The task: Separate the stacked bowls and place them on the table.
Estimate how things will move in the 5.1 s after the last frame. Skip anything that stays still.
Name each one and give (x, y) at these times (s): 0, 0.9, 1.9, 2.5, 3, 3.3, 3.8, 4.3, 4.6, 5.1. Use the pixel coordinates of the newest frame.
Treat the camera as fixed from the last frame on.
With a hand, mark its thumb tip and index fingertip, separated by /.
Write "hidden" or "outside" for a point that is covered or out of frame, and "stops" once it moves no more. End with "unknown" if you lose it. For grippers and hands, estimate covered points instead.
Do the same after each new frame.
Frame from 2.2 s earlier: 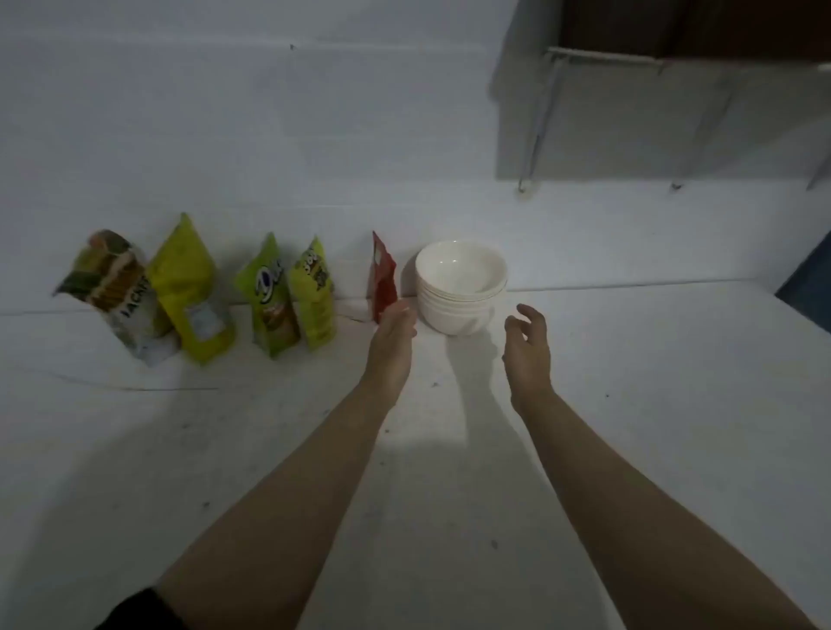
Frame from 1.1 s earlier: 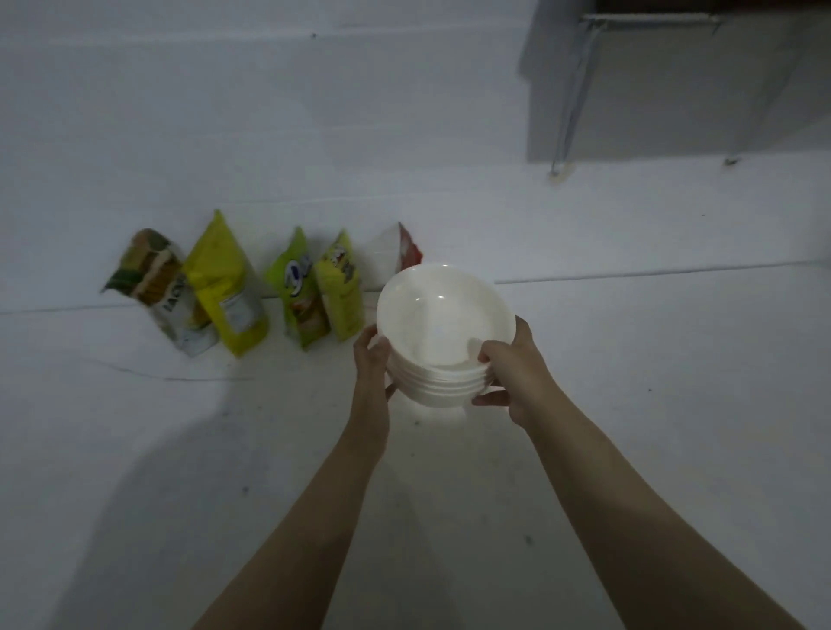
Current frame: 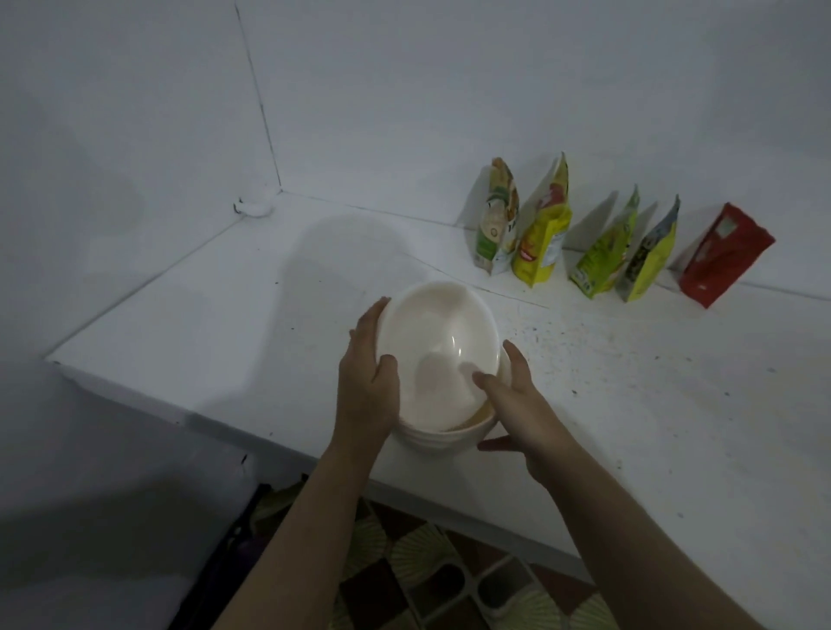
small white bowl: (439, 356) (709, 346) outside stops
small white bowl: hidden hidden (754, 399) (714, 365) (733, 350) stops
small white bowl: hidden hidden hidden hidden (626, 364) (649, 374) (697, 341) (581, 256) (541, 303) (540, 312)
small white bowl: hidden hidden hidden hidden hidden hidden hidden (478, 248) (412, 270) (402, 280)
left hand: (390, 354)/(387, 299) (660, 334)/(644, 308) (729, 378)/(695, 372) (664, 346)/(643, 345) (589, 356)/(572, 360) (600, 362)/(601, 363) (627, 320)/(624, 309) (419, 227)/(415, 228) (373, 269)/(365, 273) (370, 286)/(363, 284)
right hand: (477, 367)/(505, 335) outside outside (801, 365)/(787, 337) (776, 375)/(781, 370) (784, 380)/(762, 380) (756, 357)/(743, 322) (634, 272)/(635, 256) (550, 335)/(565, 329) (542, 339)/(564, 341)

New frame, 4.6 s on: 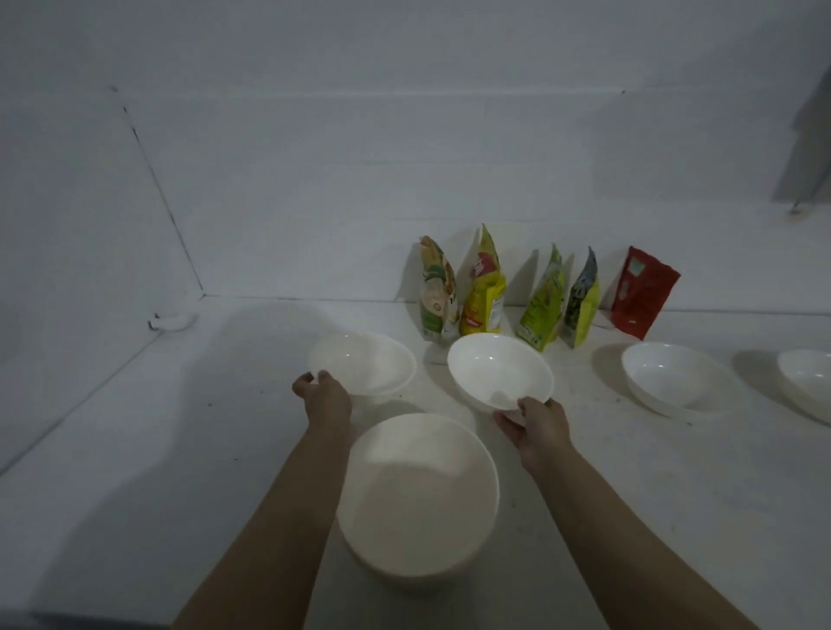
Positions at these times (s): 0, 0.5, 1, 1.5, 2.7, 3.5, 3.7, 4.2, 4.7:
large white bowl: (418, 495) (418, 495) (418, 495) (496, 480) (549, 439) (620, 418) (663, 435) (763, 438) outside
large white bowl: hidden hidden hidden (475, 496) (505, 436) (563, 434) (602, 450) (722, 452) (622, 451)
large white bowl: hidden hidden hidden (445, 507) (439, 461) (426, 446) stops
left hand: (320, 373)/(312, 377) (319, 390)/(311, 387) (314, 438)/(322, 431) (417, 446)/(430, 411) (383, 431)/(402, 401) (542, 458)/(539, 388) (618, 493)/(596, 403) (773, 501)/(734, 420) (599, 462)/(590, 465)
right hand: (517, 405)/(528, 393) (510, 410)/(530, 405) (481, 411)/(470, 414) (531, 468)/(527, 448) (519, 412)/(507, 422) (567, 421)/(555, 413) (624, 435)/(605, 425) (793, 454)/(760, 476) outside

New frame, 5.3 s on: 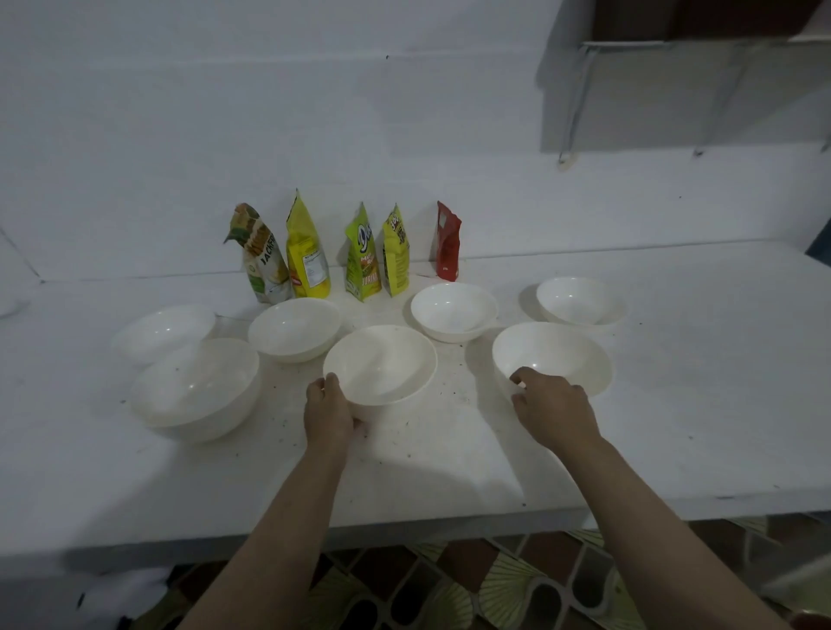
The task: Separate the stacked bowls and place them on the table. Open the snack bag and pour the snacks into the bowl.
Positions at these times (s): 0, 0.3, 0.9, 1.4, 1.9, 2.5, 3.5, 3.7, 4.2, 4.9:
beige and green snack bag: (260, 253) (260, 253) (260, 253) (256, 255) (176, 210) outside outside outside outside outside
left hand: (331, 375)/(330, 377) (335, 338)/(318, 318) (237, 194)/(234, 187) (240, 234)/(246, 245) (141, 180)/(146, 195) outside outside outside outside outside
right hand: (523, 388)/(518, 373) (453, 327)/(449, 305) (295, 182)/(295, 173) (277, 186)/(279, 178) (240, 180)/(240, 173) outside outside outside outside outside

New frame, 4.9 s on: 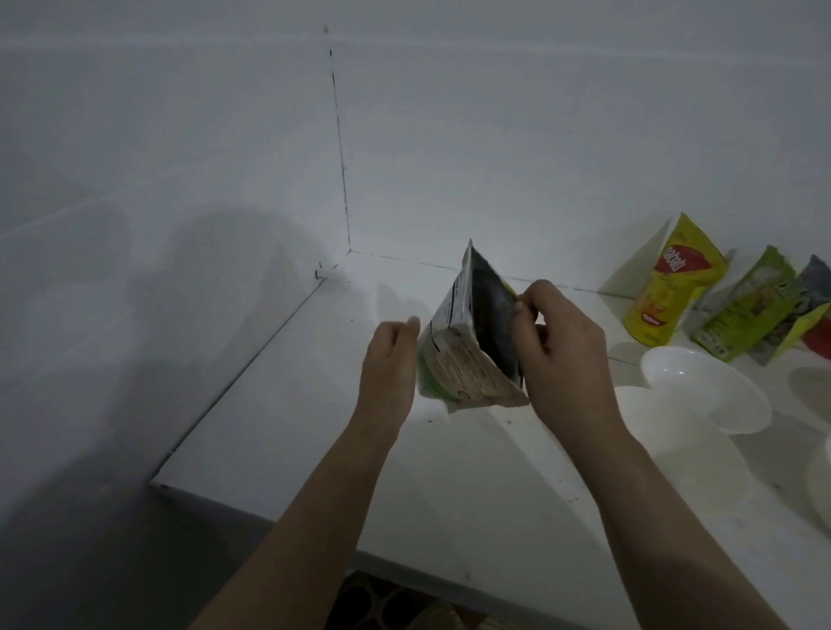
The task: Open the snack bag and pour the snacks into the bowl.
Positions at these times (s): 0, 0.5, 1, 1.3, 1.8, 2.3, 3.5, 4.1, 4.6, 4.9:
beige and green snack bag: (473, 338) (487, 332) (510, 301) (496, 288) (493, 282) (493, 278) (489, 270) (488, 271) (492, 260) (493, 260)
left hand: (409, 317)/(419, 339) (438, 355)/(451, 343) (439, 284)/(461, 289) (424, 253)/(434, 271) (429, 233)/(435, 257) (441, 217)/(442, 245) (442, 206)/(440, 234) (443, 197)/(440, 226) (439, 189)/(436, 219) (447, 183)/(443, 212)
right hand: (522, 303)/(527, 329) (534, 299)/(535, 322) (580, 271)/(565, 258) (566, 239)/(551, 248) (573, 255)/(563, 263) (574, 268)/(564, 275) (566, 274)/(557, 283) (564, 275)/(557, 279) (568, 262)/(558, 271) (569, 262)/(560, 273)

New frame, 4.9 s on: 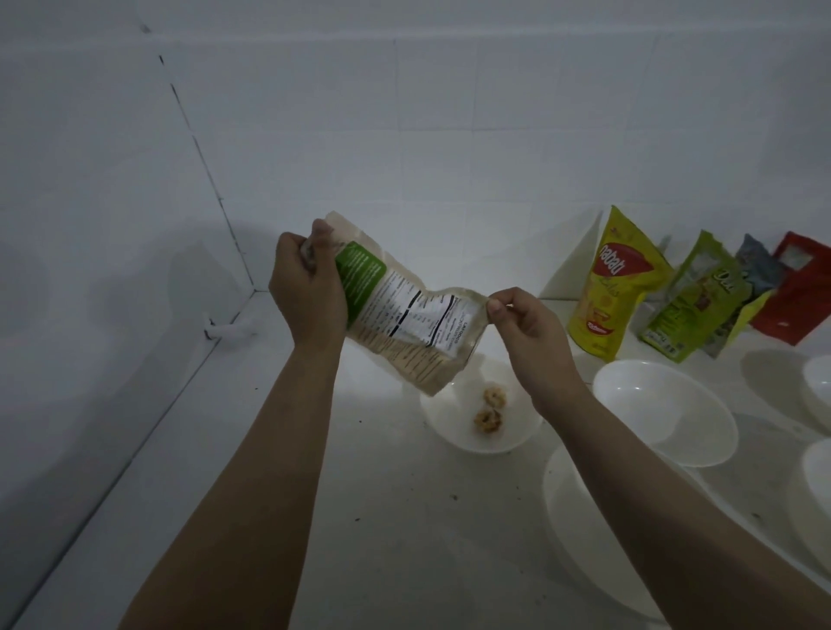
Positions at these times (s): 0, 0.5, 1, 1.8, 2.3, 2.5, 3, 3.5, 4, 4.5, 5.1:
beige and green snack bag: (400, 308) (408, 307) (400, 314) (403, 306) (406, 302) (405, 307) (383, 318) (382, 327) (386, 323) (375, 329) (513, 333)
left hand: (320, 223)/(324, 260) (327, 230)/(328, 271) (320, 232)/(325, 271) (320, 230)/(324, 271) (313, 233)/(323, 275) (309, 232)/(319, 275) (271, 257)/(291, 295) (281, 258)/(299, 293) (283, 257)/(301, 298) (264, 272)/(285, 308) (407, 279)/(427, 311)
right hand: (492, 299)/(483, 314) (499, 308)/(491, 322) (493, 309)/(488, 324) (496, 309)/(492, 324) (500, 299)/(494, 315) (500, 303)/(493, 317) (483, 298)/(476, 312) (481, 304)/(476, 322) (486, 304)/(480, 322) (476, 301)/(469, 316) (628, 286)/(613, 295)

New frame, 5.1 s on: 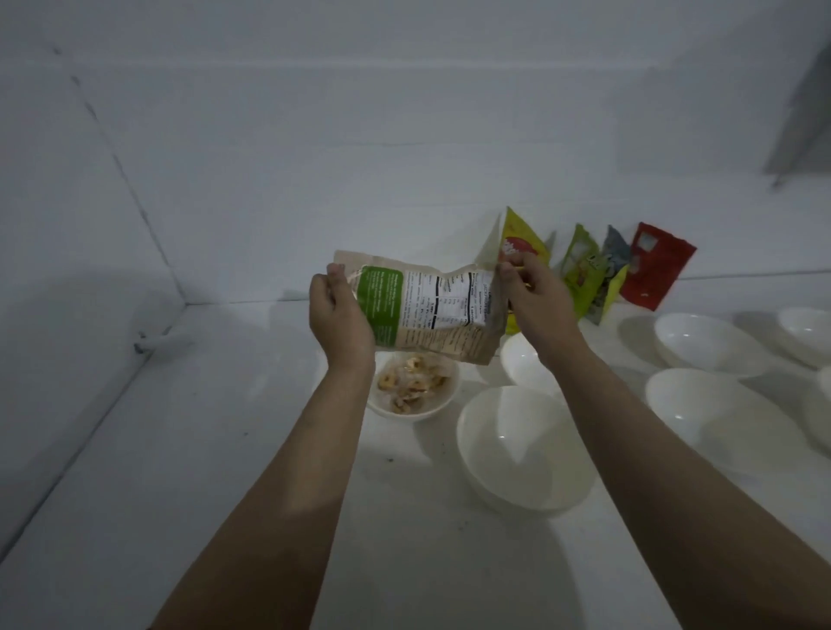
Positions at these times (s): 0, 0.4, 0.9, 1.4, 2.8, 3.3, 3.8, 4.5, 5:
beige and green snack bag: (422, 307) (522, 303) (528, 302) (528, 301) (567, 270) (607, 283) (609, 295) (628, 262) (622, 287)
left hand: (330, 269)/(349, 294) (461, 247)/(467, 278) (480, 236)/(480, 271) (482, 241)/(482, 277) (566, 280)/(552, 265) (582, 265)/(577, 264) (583, 238)/(580, 245) (573, 323)/(567, 310) (572, 259)/(571, 261)
right hand: (505, 262)/(495, 270) (587, 300)/(582, 304) (578, 300)/(579, 306) (579, 298)/(569, 299) (633, 293)/(615, 283) (667, 255)/(641, 248) (667, 238)/(646, 233) (724, 182)/(698, 204) (678, 238)/(660, 246)

